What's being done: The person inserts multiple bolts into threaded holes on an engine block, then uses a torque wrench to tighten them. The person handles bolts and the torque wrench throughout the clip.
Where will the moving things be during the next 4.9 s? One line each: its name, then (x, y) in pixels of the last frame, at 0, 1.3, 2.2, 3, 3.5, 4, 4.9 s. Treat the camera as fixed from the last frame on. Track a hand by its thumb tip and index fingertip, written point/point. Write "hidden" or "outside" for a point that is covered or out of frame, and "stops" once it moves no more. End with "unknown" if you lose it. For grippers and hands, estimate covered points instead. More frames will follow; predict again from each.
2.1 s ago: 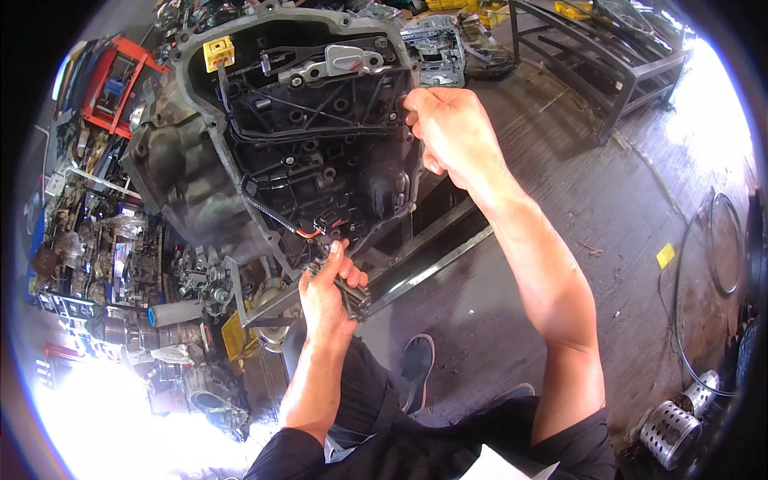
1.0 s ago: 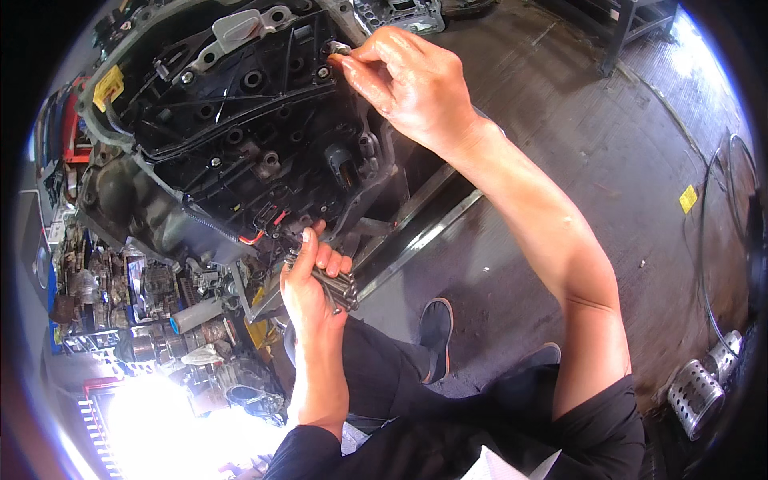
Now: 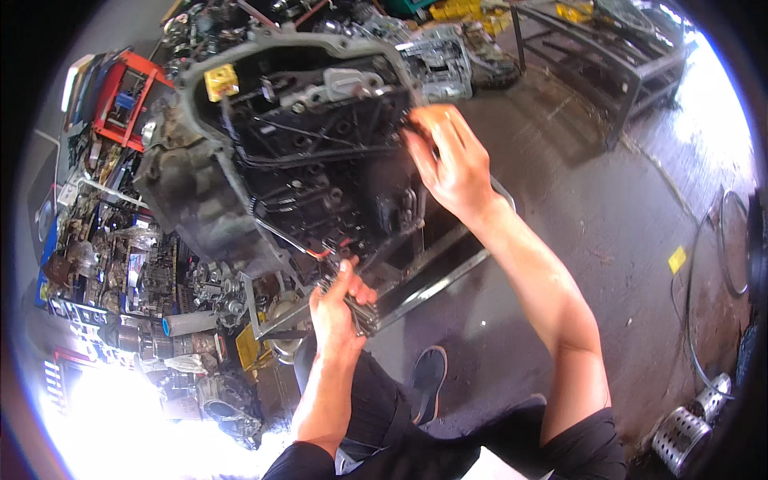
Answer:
bundle of long bolts: (355, 307) (373, 291) (356, 334) hidden hidden hidden hidden
left hand: (343, 260)/(357, 260) (380, 266)/(386, 276) (349, 290)/(358, 308) unknown
right hand: (412, 129)/(415, 119) (463, 131)/(459, 130) (414, 195)/(432, 182) unknown

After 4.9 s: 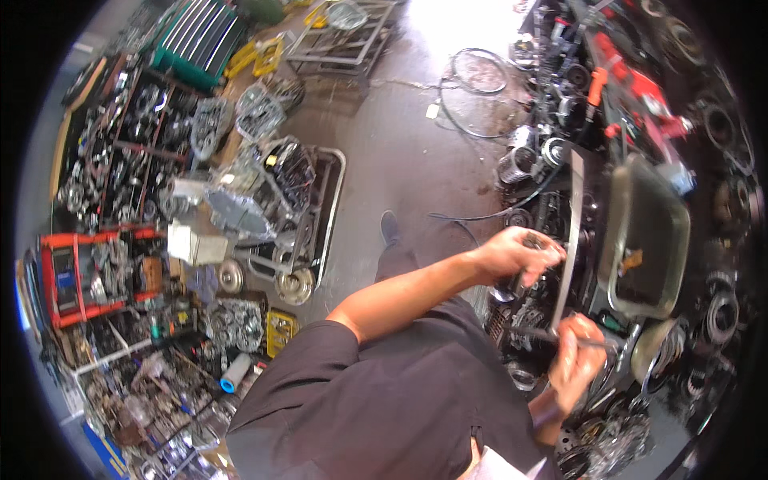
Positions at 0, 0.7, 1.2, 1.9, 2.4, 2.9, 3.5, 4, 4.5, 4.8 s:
bundle of long bolts: (522, 264) (358, 180) (350, 177) (349, 175) (347, 173) (348, 172) (349, 176) (348, 171) (334, 182) (342, 205)
T-handle socket wrench: (570, 262) (348, 144) (342, 144) (338, 144) (340, 139) (340, 142) (334, 144) (332, 134) stops
left hand: (557, 257)/(562, 259) (362, 165)/(364, 166) (351, 164)/(353, 166) (349, 165)/(352, 166) (347, 162)/(350, 164) (347, 161)/(350, 164) (352, 163)/(353, 167) (351, 158)/(352, 162) (336, 168)/(337, 173) (348, 193)/(348, 198)
right hand: (569, 331)/(564, 329) (383, 177)/(383, 171) (376, 175)/(373, 167) (376, 170)/(376, 172) (370, 160)/(369, 172) (366, 170)/(369, 174) (365, 169)/(364, 175) (375, 162)/(362, 150) (357, 158)/(355, 152) (358, 157)/(356, 151)

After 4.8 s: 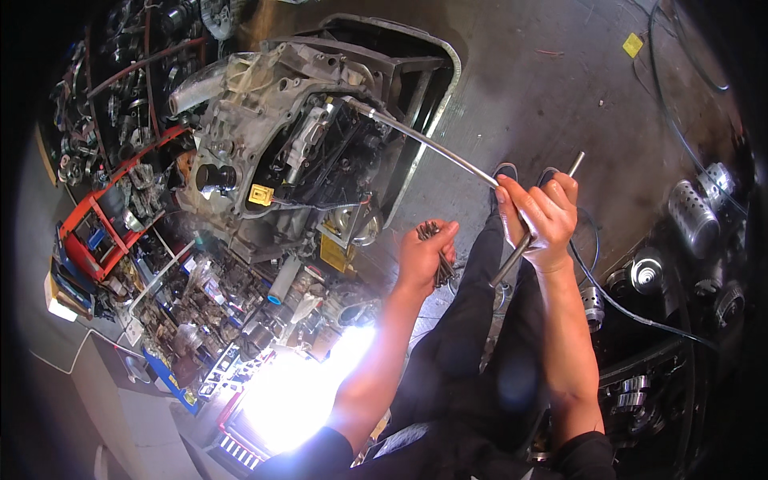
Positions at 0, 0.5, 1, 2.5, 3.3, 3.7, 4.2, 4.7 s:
bundle of long bolts: (437, 254) (436, 255) hidden (378, 204) (497, 381) (497, 476) (388, 365) (449, 193)
T-handle socket wrench: (444, 151) (447, 152) (447, 151) outside hidden hidden hidden hidden
right hand: (504, 187)/(505, 182) (506, 183)/(509, 181) (506, 184)/(510, 184) outside (543, 448)/(541, 452) outside (290, 378)/(275, 350) (336, 199)/(315, 203)

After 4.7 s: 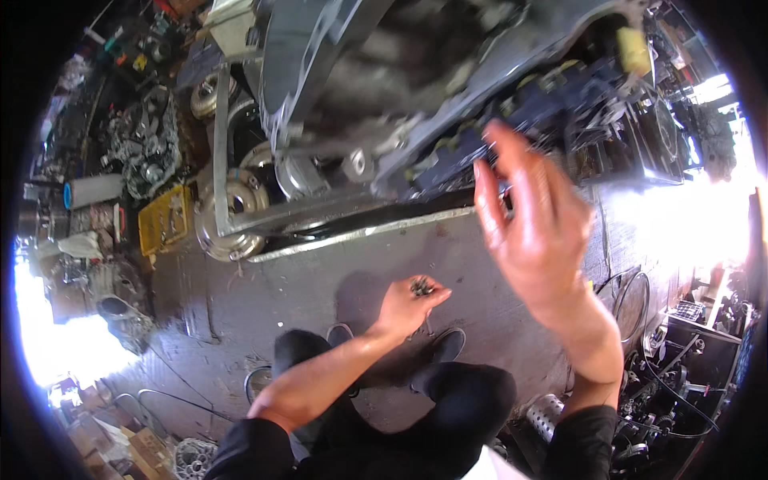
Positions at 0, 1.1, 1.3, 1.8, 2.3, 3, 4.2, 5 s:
bundle of long bolts: (422, 294) (418, 264) (417, 265) (426, 262) (417, 265) (411, 279) (406, 266) (407, 270)
corrugated cable with orange wires and black plug: hidden hidden (561, 104) (544, 124) (529, 142) (514, 127) (502, 159) (514, 139)
left hand: (447, 293)/(438, 297) (438, 263)/(434, 266) (438, 264)/(434, 269) (446, 260)/(439, 266) (441, 259)/(435, 262) (436, 262)/(432, 263) (428, 245)/(422, 247) (430, 245)/(424, 246)
right hand: (484, 164)/(500, 128) (535, 85)/(541, 73) (541, 82)/(546, 69) (544, 84)/(550, 71) (536, 163)/(545, 145) (530, 164)/(525, 140) (519, 188)/(547, 174) (547, 156)/(559, 151)

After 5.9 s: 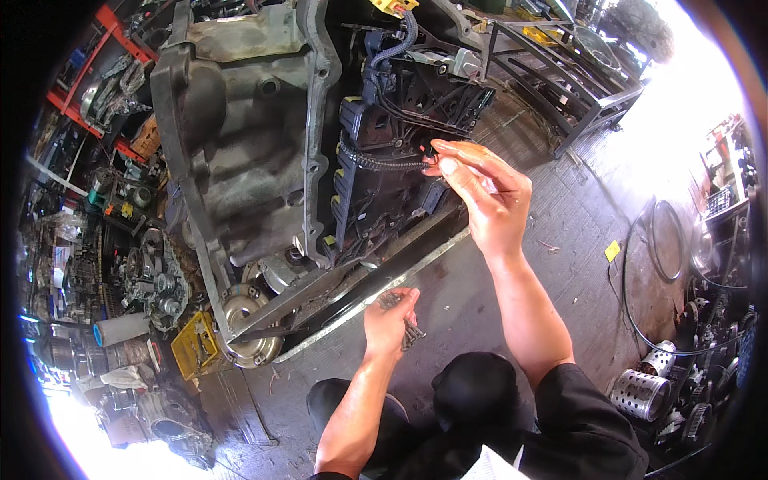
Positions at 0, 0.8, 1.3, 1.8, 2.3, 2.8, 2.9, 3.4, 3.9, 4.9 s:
bundle of long bolts: (402, 319) (404, 309) (404, 314) (407, 308) (406, 302) (408, 305) (405, 308) (401, 310) (405, 306) (403, 301)
corrugated cable with orange wires and black plug: (400, 166) (407, 168) (399, 163) (393, 159) (391, 156) (385, 146) (383, 147) (393, 157) stops
left hand: (414, 292)/(411, 294) (418, 283)/(414, 286) (416, 286)/(413, 290) (419, 282)/(417, 286) (419, 280)/(416, 284) (420, 280)/(417, 284) (418, 282)/(414, 285) (414, 283)/(412, 288) (417, 282)/(416, 286) (415, 274)/(415, 277)
right hand: (446, 159)/(441, 145) (443, 145)/(433, 159) (424, 161)/(435, 148) (413, 165)/(423, 152) (409, 165)/(416, 154) (402, 157)/(402, 153) (402, 155)/(401, 152) (417, 23)/outside (422, 28)/(424, 7) (404, 7)/(441, 43)

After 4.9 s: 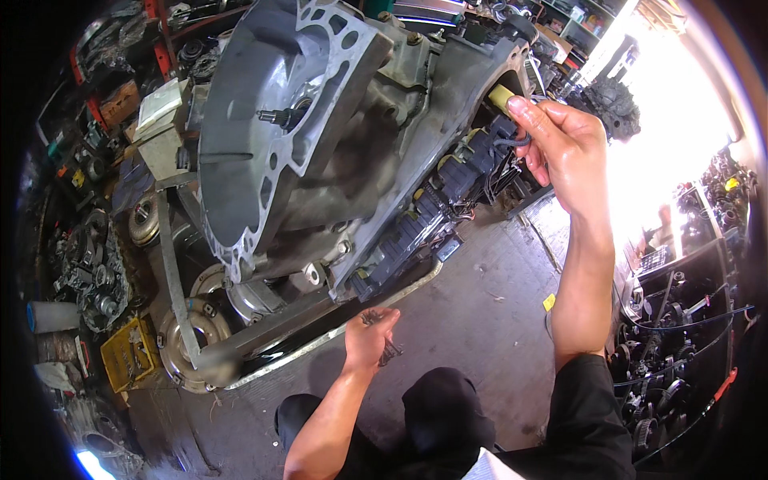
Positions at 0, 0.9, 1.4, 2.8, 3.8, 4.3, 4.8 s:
bundle of long bolts: (382, 336) (383, 342) (386, 348) (397, 350) (487, 335) (484, 338) (487, 345)
left hand: (396, 312)/(393, 315) (400, 319)/(396, 321) (403, 323)/(398, 325) (406, 314)/(408, 322) (500, 332)/(495, 318) (490, 326)/(499, 314) (497, 334)/(507, 324)
right hand: (511, 99)/(518, 135) (515, 143)/(509, 129) (500, 124)/(496, 119) (483, 238)/(509, 214) (504, 336)/(494, 326) (500, 349)/(506, 339) (496, 348)/(500, 341)

